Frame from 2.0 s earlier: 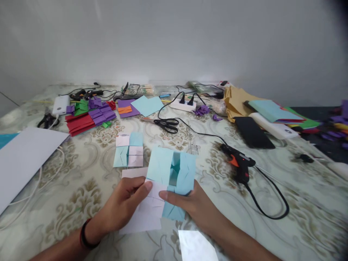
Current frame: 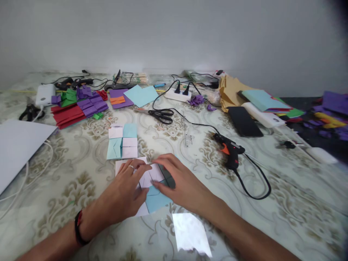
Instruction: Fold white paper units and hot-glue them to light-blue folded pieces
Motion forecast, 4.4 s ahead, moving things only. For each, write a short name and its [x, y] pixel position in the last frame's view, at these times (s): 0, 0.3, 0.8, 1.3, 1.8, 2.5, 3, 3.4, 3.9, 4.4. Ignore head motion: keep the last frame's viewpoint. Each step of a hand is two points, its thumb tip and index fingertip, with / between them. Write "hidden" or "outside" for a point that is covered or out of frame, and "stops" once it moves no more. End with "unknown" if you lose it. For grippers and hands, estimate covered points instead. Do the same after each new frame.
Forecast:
large light-blue and white folded paper assembly: [156, 186] [156, 185] [155, 185] [153, 184] [154, 183] [153, 182] [148, 184] [150, 189] [150, 190] [154, 193]
left hand: [143, 185]/[154, 170] [143, 183]/[154, 169] [145, 182]/[153, 175] [145, 180]/[143, 176] [145, 178]/[140, 177] [145, 180]/[146, 176] [140, 169]/[141, 169] [131, 166]/[151, 164] [142, 171]/[148, 164] [143, 172]/[146, 170]
right hand: [156, 181]/[152, 165] [156, 180]/[149, 160] [160, 178]/[150, 164] [157, 179]/[153, 172] [160, 176]/[159, 170] [156, 179]/[151, 175] [155, 189]/[155, 187] [155, 208]/[157, 208] [154, 220]/[158, 216] [158, 189]/[156, 192]

